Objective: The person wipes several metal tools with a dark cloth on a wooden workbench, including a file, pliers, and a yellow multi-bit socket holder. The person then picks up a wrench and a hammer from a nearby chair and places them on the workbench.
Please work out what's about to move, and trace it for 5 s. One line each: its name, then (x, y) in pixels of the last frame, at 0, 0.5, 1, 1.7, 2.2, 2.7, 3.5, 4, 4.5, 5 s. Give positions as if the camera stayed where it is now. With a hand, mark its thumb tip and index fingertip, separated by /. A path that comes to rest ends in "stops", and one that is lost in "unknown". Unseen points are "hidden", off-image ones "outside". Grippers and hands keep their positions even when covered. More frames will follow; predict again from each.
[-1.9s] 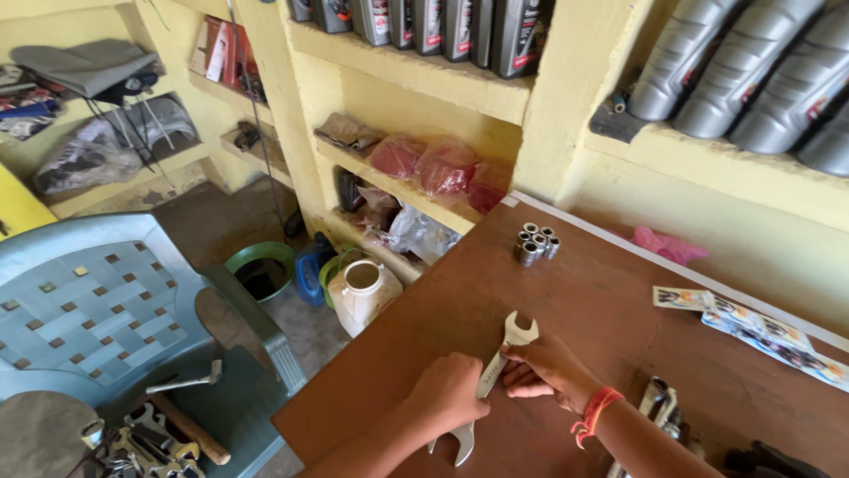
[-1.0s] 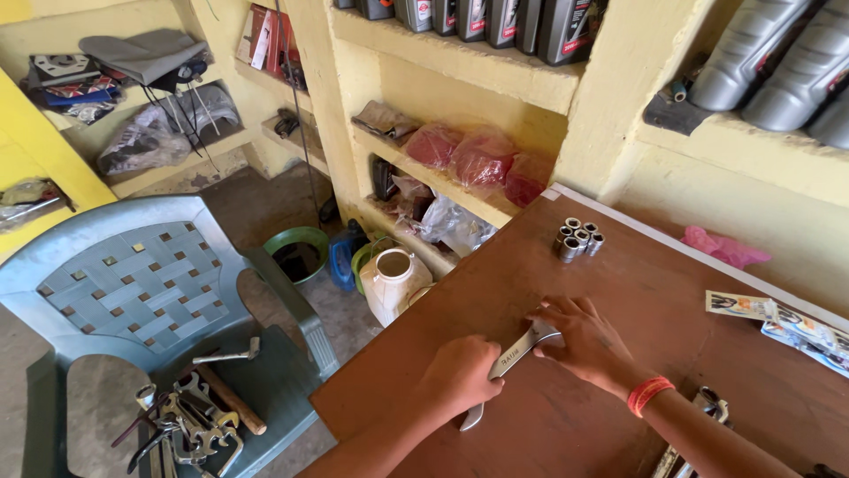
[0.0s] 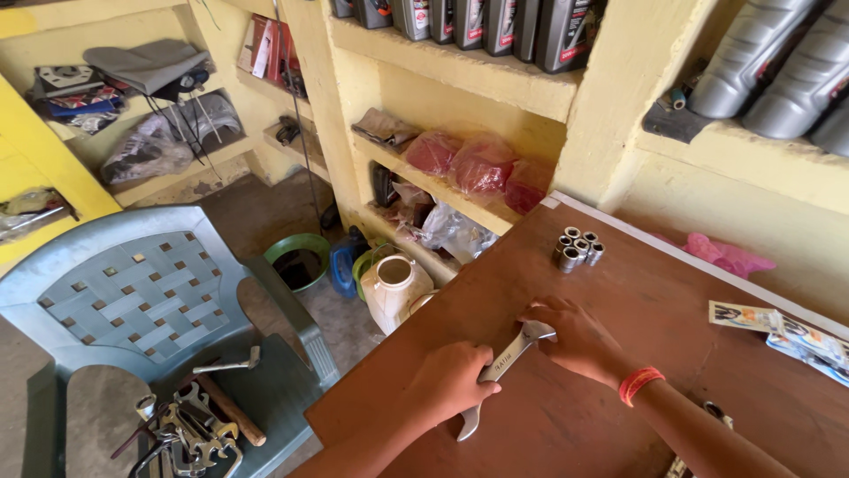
large silver open-end wrench: (501, 368) (472, 350) stops
wooden-handled hammer: (228, 409) (228, 409) (228, 409) (228, 409) (228, 409) (212, 389) (159, 366) (142, 258) (261, 260) (420, 321)
left hand: (497, 389)/(482, 371) (471, 366)/(459, 346) (333, 329)/(325, 324) (190, 408)/(183, 415) (198, 408)/(186, 410) (191, 415)/(184, 411) (183, 367)/(185, 376) (153, 237)/(167, 243) (290, 249)/(283, 256) (438, 315)/(412, 308)
right hand: (541, 343)/(516, 312) (496, 310)/(486, 293) (337, 271)/(333, 262) (233, 366)/(240, 366) (226, 394)/(235, 388) (218, 395)/(229, 397) (175, 381)/(184, 377) (163, 234)/(170, 239) (307, 187)/(312, 196) (465, 246)/(464, 253)

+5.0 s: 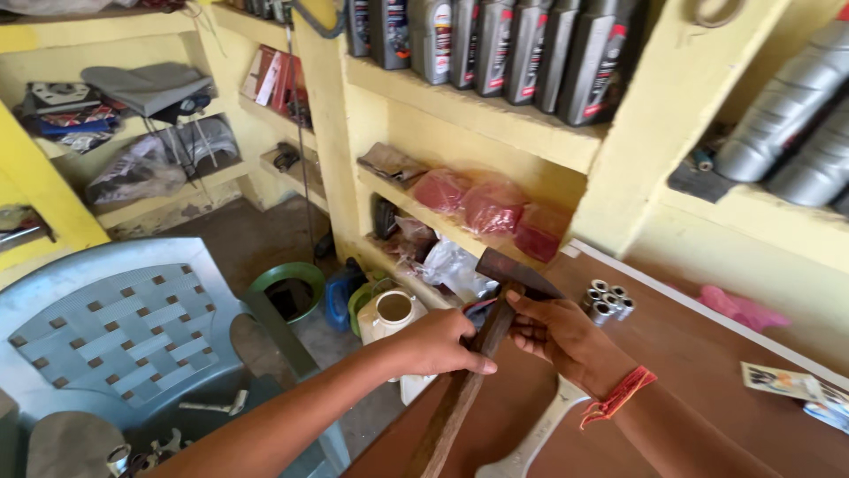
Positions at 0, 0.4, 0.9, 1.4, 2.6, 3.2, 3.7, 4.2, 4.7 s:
wooden-handled hammer: (471, 378) (493, 396) (492, 406) (501, 402) stops
left hand: (488, 371)/(455, 361) (515, 387)/(489, 374) (524, 381)/(502, 369) (531, 380)/(507, 372) (529, 384)/(509, 365) (531, 384)/(510, 368) (532, 384)/(510, 371) (531, 383)/(513, 371) (534, 378)/(518, 363)
right hand: (513, 297)/(509, 303) (544, 325)/(540, 333) (552, 333)/(549, 334) (566, 340)/(560, 342) (570, 405)/(548, 383) (569, 403)/(547, 378) (568, 401)/(545, 376) (571, 404)/(543, 385) (576, 399)/(539, 385)

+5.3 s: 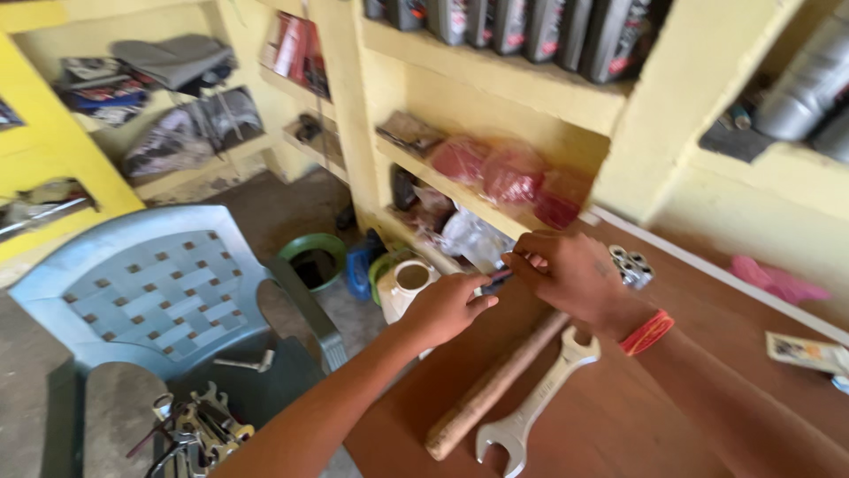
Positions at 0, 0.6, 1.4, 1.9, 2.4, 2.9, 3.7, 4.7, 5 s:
L-shaped socket wrench: (244, 364) (244, 364) (244, 364) (244, 364) (244, 364) (244, 364) (263, 353) (222, 418) (222, 413)
dark flat metal chisel: hidden hidden (230, 391) (239, 390) (277, 374) (286, 385) (284, 375) hidden hidden
pliers with black and red handles: hidden hidden hidden (198, 434) (180, 444) (163, 454) stops
left hand: (496, 303)/(487, 286) (263, 324)/(260, 309) (206, 419)/(194, 408) (200, 430)/(204, 417) (184, 443)/(187, 427) (216, 433)/(209, 425) (205, 419)/(205, 415) (201, 429)/(198, 428) (210, 432)/(203, 420)
right hand: (514, 264)/(517, 261) (236, 266)/(259, 265) (236, 403)/(248, 393) (242, 404)/(251, 393) (275, 389)/(284, 382) (283, 397)/(293, 391) (276, 356)/(282, 349) (218, 416)/(226, 414) (220, 406)/(237, 396)

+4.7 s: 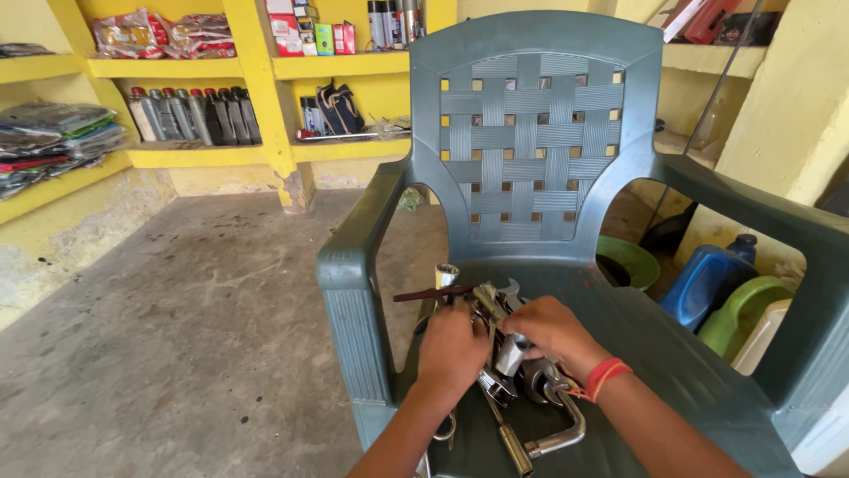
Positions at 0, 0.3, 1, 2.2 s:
left hand: (476, 324)/(469, 322) (474, 344)/(470, 321) (474, 335)/(469, 323) (477, 343)/(473, 327)
right hand: (506, 322)/(508, 331) (516, 307)/(533, 315) (482, 324)/(506, 319) (502, 330)/(512, 323)

